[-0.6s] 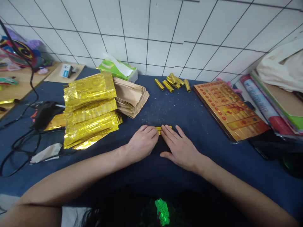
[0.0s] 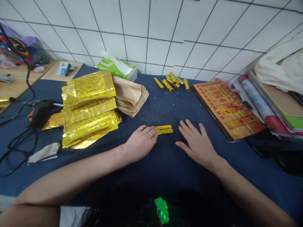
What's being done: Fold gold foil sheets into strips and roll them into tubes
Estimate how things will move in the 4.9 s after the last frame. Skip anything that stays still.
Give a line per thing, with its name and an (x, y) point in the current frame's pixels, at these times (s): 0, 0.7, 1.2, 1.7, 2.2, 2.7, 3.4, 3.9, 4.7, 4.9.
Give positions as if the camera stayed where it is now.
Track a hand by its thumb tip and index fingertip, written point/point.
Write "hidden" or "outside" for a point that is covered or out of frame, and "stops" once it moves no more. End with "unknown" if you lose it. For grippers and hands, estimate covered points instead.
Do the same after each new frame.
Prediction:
folded gold foil strip: (162, 130) (162, 131) (161, 130) (161, 129) (160, 127) (162, 128) (162, 129) (161, 132) (157, 128) (155, 127)
left hand: (156, 140)/(157, 137) (154, 136)/(157, 135) (155, 133)/(155, 135) (153, 128)/(155, 128) (154, 130)/(153, 128) (158, 144)/(160, 134) (162, 158)/(162, 137) (161, 147)/(157, 131) (161, 172)/(158, 138) (161, 173)/(159, 138)
right hand: (176, 141)/(176, 127) (171, 136)/(165, 134) (169, 132)/(167, 134) (168, 128)/(167, 129) (166, 129)/(166, 127) (170, 128)/(165, 125) (164, 142)/(161, 122) (168, 159)/(167, 134) (164, 135)/(161, 117) (158, 150)/(157, 124)

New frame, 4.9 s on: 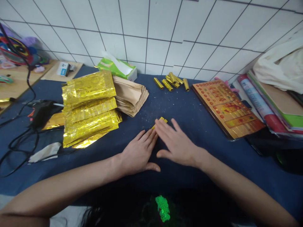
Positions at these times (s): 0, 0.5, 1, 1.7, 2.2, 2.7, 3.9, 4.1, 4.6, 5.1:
folded gold foil strip: (155, 127) (156, 129) (155, 128) (159, 129) (159, 127) (159, 127) (157, 121) (161, 122) (170, 122) (172, 128)
left hand: (162, 172)/(159, 138) (159, 166)/(158, 137) (169, 170)/(166, 133) (153, 134)/(153, 133) (154, 127)/(154, 129) (153, 127)/(153, 125) (171, 128)/(164, 128) (163, 117)/(158, 119) (168, 127)/(166, 132) (166, 131)/(165, 138)
right hand: (159, 149)/(157, 123) (162, 141)/(158, 121) (163, 157)/(163, 132) (167, 134)/(165, 134) (166, 127)/(167, 130) (166, 124)/(166, 126) (162, 132)/(165, 141) (167, 129)/(168, 139) (175, 116)/(174, 122) (171, 122)/(181, 135)

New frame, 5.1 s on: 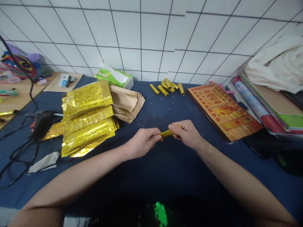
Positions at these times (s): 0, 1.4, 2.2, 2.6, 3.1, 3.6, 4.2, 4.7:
folded gold foil strip: (167, 133) (162, 127) (159, 133) (158, 129) (156, 126) (159, 133) (158, 128) (158, 131)
left hand: (161, 136)/(161, 143) (152, 116)/(154, 132) (157, 134)/(153, 138) (153, 128)/(149, 133) (153, 119)/(150, 133) (157, 134)/(156, 138) (154, 122)/(151, 132) (156, 132)/(153, 137)
right hand: (166, 127)/(176, 140) (174, 125)/(180, 135) (157, 137)/(164, 142) (160, 133)/(165, 139) (163, 128)/(166, 130) (157, 138)/(163, 142) (163, 130)/(167, 133) (156, 135)/(161, 137)

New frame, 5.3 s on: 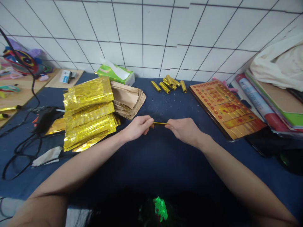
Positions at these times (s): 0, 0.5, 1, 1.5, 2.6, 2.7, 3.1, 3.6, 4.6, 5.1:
left hand: (153, 119)/(152, 129) (157, 129)/(156, 133) (154, 124)/(151, 131) (153, 119)/(151, 130) (154, 124)/(149, 131) (153, 122)/(148, 129) (152, 119)/(148, 128) (154, 117)/(149, 126) (155, 123)/(156, 125) (154, 119)/(152, 128)
right hand: (165, 126)/(170, 130) (159, 131)/(163, 135) (164, 128)/(169, 133) (165, 128)/(175, 131) (163, 130)/(170, 138) (164, 129)/(171, 137) (164, 124)/(171, 131) (164, 126)/(170, 131) (167, 121)/(169, 128) (169, 120)/(171, 120)

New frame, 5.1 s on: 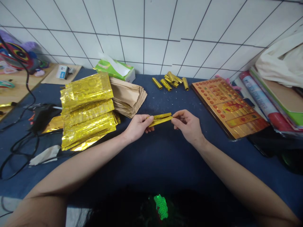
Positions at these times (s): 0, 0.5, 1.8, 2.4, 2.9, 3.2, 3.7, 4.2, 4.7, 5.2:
folded gold foil strip: (160, 119) (162, 122) (162, 136) (162, 137) (163, 133) (164, 131) stops
left hand: (156, 117)/(153, 127) (156, 119)/(157, 129) (158, 134)/(164, 130) (159, 134)/(164, 133) (157, 138)/(165, 126) stops
right hand: (171, 119)/(173, 118) (172, 118)/(171, 118) (166, 126)/(168, 129) (165, 127)/(165, 129) (166, 122)/(168, 126) (168, 120)/(170, 124) (169, 120)/(171, 125) (168, 120)/(171, 125) (169, 120)/(169, 123) (169, 119)/(168, 119)

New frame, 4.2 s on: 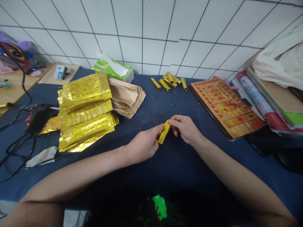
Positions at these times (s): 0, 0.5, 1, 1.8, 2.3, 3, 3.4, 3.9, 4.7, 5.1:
folded gold foil strip: (164, 132) (164, 132) (165, 131) (163, 122) (161, 122) (158, 122) (159, 125) (156, 128) (158, 127) (161, 125)
left hand: (155, 140)/(166, 125) (155, 142)/(167, 126) (155, 141)/(166, 127) (160, 125)/(158, 120) (154, 119)/(153, 114) (154, 119)/(153, 119) (154, 121)/(153, 123) (154, 125)/(153, 125) (153, 124)/(155, 121) (157, 123)/(156, 121)
right hand: (167, 121)/(170, 125) (167, 120)/(167, 123) (168, 119)/(166, 120) (174, 117)/(174, 120) (168, 126)/(165, 123) (165, 130)/(162, 128) (166, 129)/(160, 124) (162, 134)/(156, 130) (162, 131)/(156, 125) (163, 129)/(160, 122)

